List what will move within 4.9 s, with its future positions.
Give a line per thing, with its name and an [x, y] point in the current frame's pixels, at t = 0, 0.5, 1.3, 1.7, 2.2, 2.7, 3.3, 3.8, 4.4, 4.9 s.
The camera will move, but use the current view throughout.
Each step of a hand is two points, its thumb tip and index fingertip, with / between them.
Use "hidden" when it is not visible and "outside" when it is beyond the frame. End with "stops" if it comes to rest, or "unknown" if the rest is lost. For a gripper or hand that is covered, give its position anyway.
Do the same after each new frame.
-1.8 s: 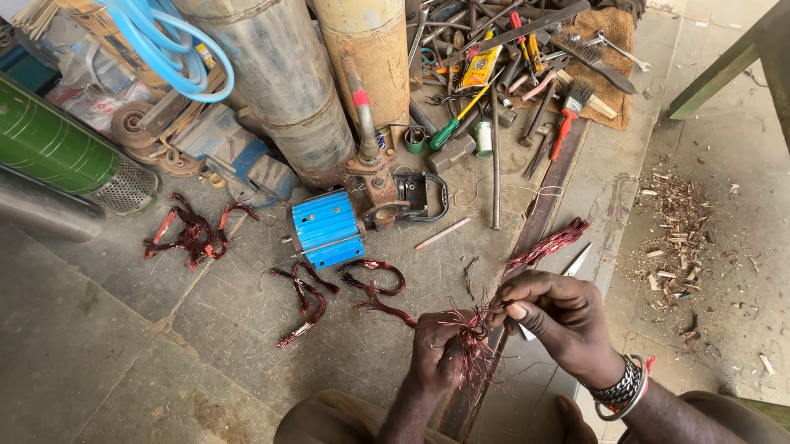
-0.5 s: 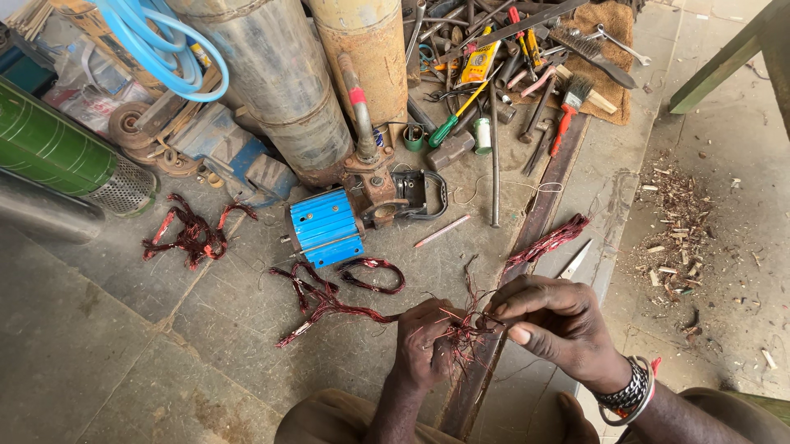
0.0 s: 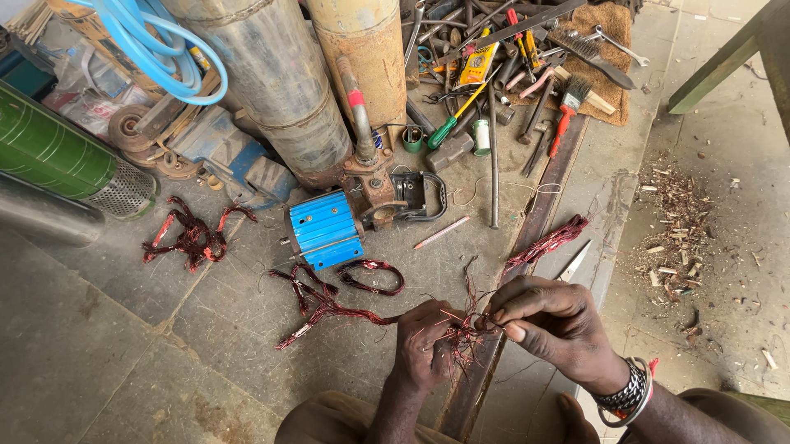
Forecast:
frayed bundle of red copper wire: [462, 331] [461, 328] [462, 328] [464, 328] [464, 328] [464, 328] [465, 329] [467, 327] [464, 325] [465, 312]
right hand: [510, 331]/[499, 321] [509, 335]/[497, 321] [512, 332]/[500, 322] [512, 328]/[499, 320] [511, 328]/[501, 322] [511, 331]/[501, 320] [519, 332]/[503, 320] [512, 334]/[505, 319] [497, 308]/[489, 305] [479, 297]/[474, 287]

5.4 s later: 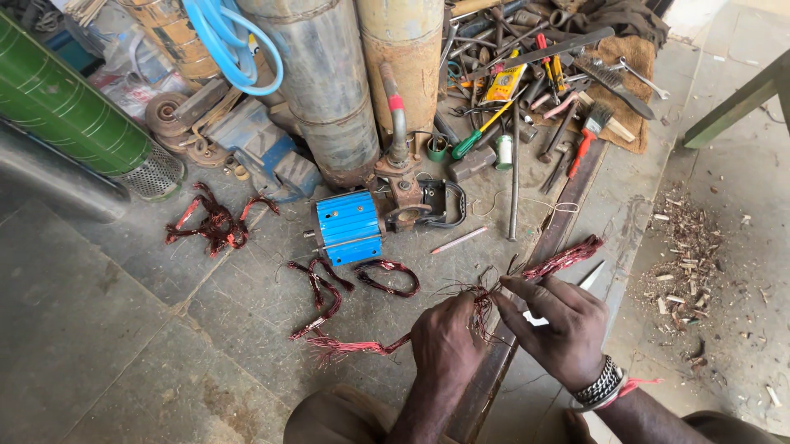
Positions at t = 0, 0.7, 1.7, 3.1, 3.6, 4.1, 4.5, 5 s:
left hand: [470, 328]/[467, 311] [458, 310]/[458, 306] [477, 323]/[474, 302] [464, 320]/[459, 304] [474, 327]/[476, 304] [474, 327]/[468, 300] [479, 330]/[476, 317] [466, 315]/[472, 296]
right hand: [499, 301]/[510, 280] [477, 358]/[472, 352] [495, 304]/[496, 288] [482, 353]/[473, 336] [525, 294]/[526, 278] [519, 293]/[527, 271] [532, 273]/[538, 268] [532, 279]/[536, 275]

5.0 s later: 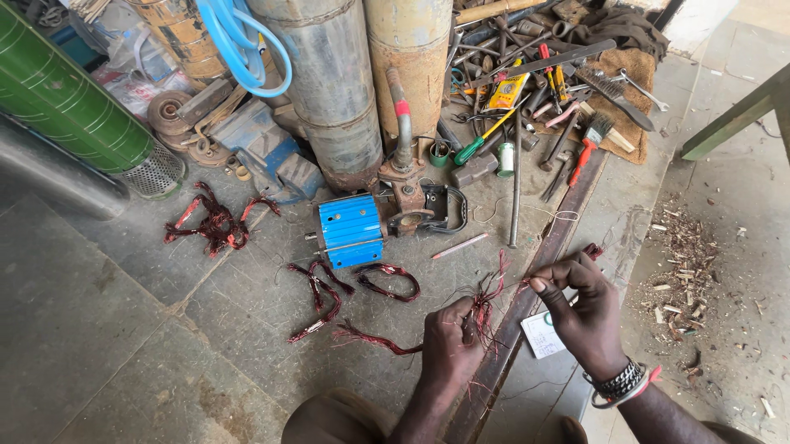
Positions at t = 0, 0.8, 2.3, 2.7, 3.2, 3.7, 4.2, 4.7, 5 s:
left hand: [467, 320]/[474, 301] [479, 327]/[492, 317] [481, 342]/[470, 309] [470, 333]/[467, 317] [473, 332]/[466, 313] [466, 332]/[463, 309] [459, 322]/[456, 295] [461, 328]/[460, 313] [462, 329]/[462, 313]
right hand: [534, 284]/[538, 281] [537, 292]/[528, 280] [501, 317]/[507, 312] [536, 299]/[536, 285] [532, 306]/[527, 305] [494, 337]/[496, 334] [521, 337]/[506, 314] [520, 334]/[503, 315] [519, 309]/[514, 313]

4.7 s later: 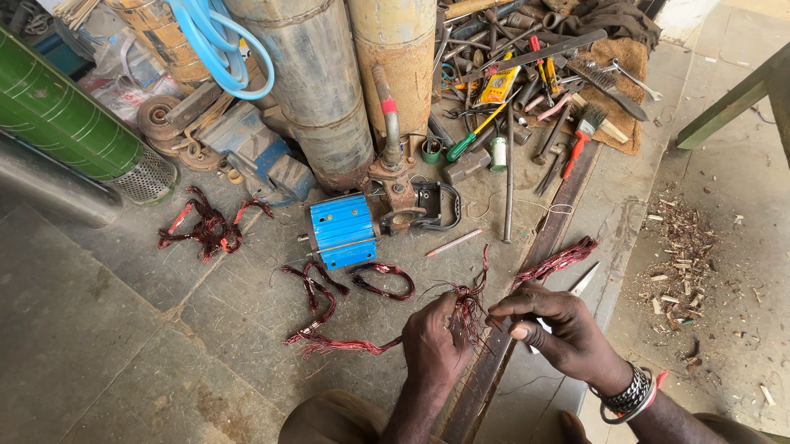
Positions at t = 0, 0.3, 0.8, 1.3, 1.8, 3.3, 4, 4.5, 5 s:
frayed bundle of red copper wire: [465, 310] [467, 309] [462, 307] [466, 309] [467, 311] [466, 320] [505, 343] [502, 337] [497, 334]
left hand: [455, 326]/[454, 312] [457, 327]/[456, 311] [453, 323]/[443, 293] [457, 323]/[454, 314] [468, 329]/[456, 301] [472, 336]/[460, 325] [506, 344]/[505, 344] [497, 336]/[494, 332] [492, 334]/[486, 342]
right hand: [513, 332]/[495, 313] [511, 307]/[507, 311] [517, 317]/[506, 303] [514, 325]/[501, 316] [511, 312]/[504, 317] [478, 344]/[479, 336] [511, 328]/[505, 320] [536, 312]/[526, 301] [539, 305]/[532, 302]

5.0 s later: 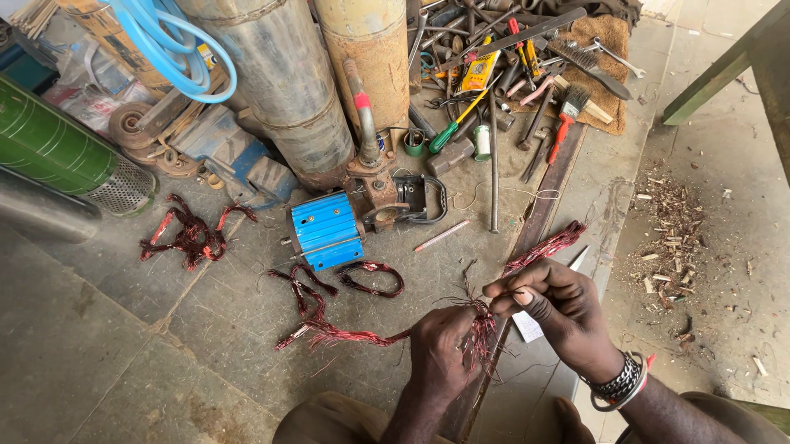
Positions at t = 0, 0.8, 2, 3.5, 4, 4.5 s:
frayed bundle of red copper wire: [480, 326] [485, 332] [451, 318] [475, 317] [490, 324] [464, 318]
left hand: [477, 325]/[470, 334] [481, 333]/[474, 337] [448, 314]/[459, 315] [477, 323]/[472, 324] [482, 331]/[485, 331] [467, 311]/[473, 321]
right hand: [520, 293]/[513, 291] [527, 280]/[519, 279] [503, 349]/[505, 349] [509, 300]/[496, 295] [515, 290]/[509, 305] [528, 278]/[508, 278]

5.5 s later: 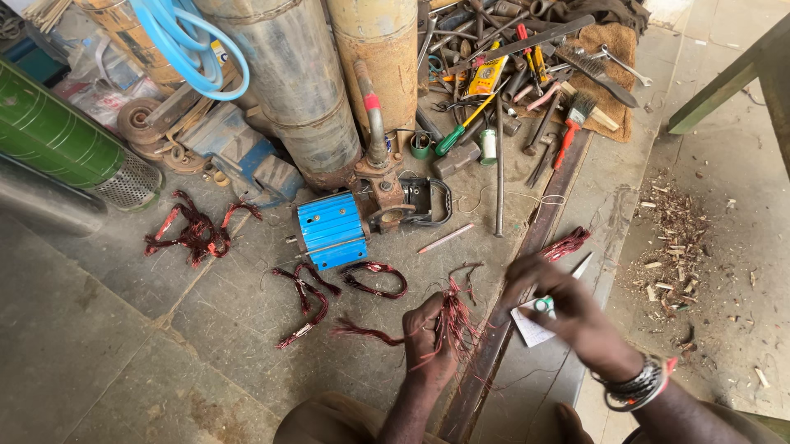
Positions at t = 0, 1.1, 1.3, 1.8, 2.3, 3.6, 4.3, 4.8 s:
frayed bundle of red copper wire: [452, 317] [481, 332] [494, 348] [497, 349] [493, 344] [500, 339] stops
left hand: [451, 305]/[457, 318] [473, 340]/[473, 329] [473, 354]/[495, 336] [489, 357]/[497, 342] [484, 353]/[489, 333] [496, 349]/[498, 338] stops
right hand: [517, 317]/[511, 306] [537, 321]/[537, 326] [531, 312]/[532, 314] [538, 305]/[532, 312] [539, 306]/[524, 293] [522, 328]/[524, 310] [519, 329]/[532, 325] [522, 328]/[530, 318]

